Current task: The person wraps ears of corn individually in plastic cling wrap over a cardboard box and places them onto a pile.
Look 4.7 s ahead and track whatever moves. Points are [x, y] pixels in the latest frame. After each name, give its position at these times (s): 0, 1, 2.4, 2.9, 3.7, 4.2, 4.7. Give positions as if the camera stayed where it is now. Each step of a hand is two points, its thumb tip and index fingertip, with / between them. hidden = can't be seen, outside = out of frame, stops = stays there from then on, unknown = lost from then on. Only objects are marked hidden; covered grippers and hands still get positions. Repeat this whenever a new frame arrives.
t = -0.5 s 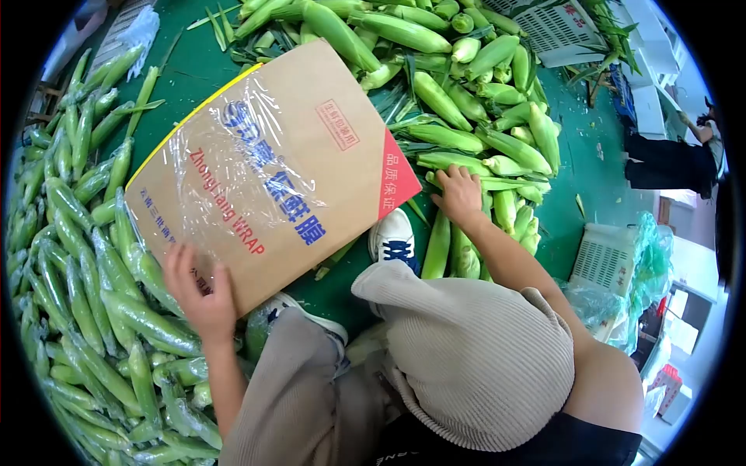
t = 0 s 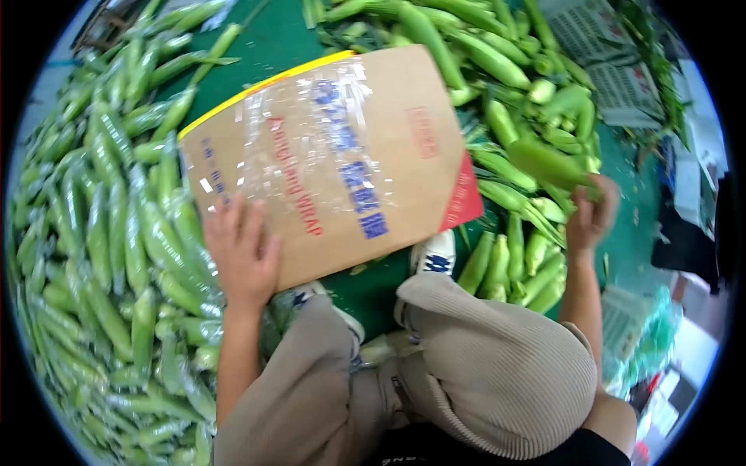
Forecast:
green ear of corn: [551, 167] [288, 172] [244, 135] [329, 231] [173, 273] hidden hidden
green ear of corn: hidden hidden hidden hidden hidden [582, 168] [289, 145]
clear plastic cling wrap: [291, 146] [288, 134] [276, 122] [285, 154] [292, 134] stops
left hand: [271, 237]/[259, 206] [286, 194]/[279, 149] [264, 163]/[259, 115] [295, 263]/[302, 226] [160, 249]/[140, 231] [248, 230]/[233, 198] [271, 180]/[247, 120]
right hand: [579, 187]/[588, 173] [399, 155]/[389, 147] [276, 160]/[274, 113] [278, 192]/[247, 167] [306, 274]/[294, 226] [576, 175]/[595, 163] [315, 165]/[287, 123]

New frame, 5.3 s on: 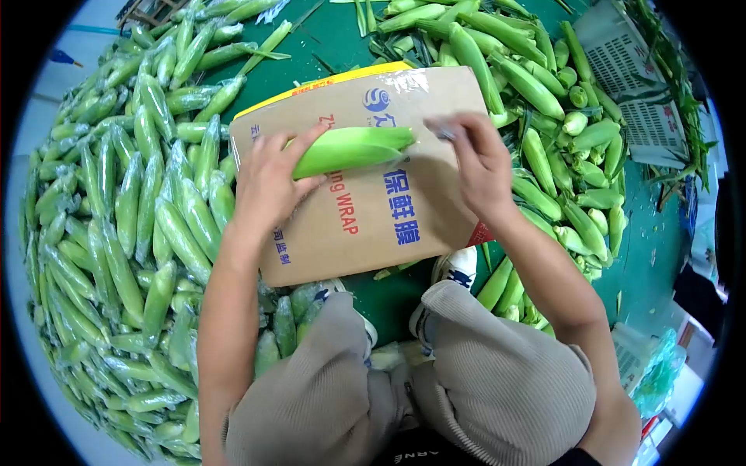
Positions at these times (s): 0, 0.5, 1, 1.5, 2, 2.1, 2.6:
green ear of corn: [346, 150] [322, 141] [321, 168] [359, 166] [390, 337] [377, 333] [181, 265]
clear plastic cling wrap: [350, 122] [315, 133] [327, 124] [321, 131] [317, 143] [322, 154] [322, 154]
left hand: [314, 180]/[317, 124] [259, 211]/[249, 200] [290, 131]/[272, 110] [324, 184]/[332, 143] [354, 365]/[375, 333] [342, 365]/[367, 318] [155, 242]/[127, 227]
right hand: [439, 133]/[436, 128] [370, 168]/[365, 126] [351, 181]/[348, 116] [321, 141]/[320, 121] [332, 217]/[300, 175] [379, 307]/[339, 255] [290, 324]/[259, 256]

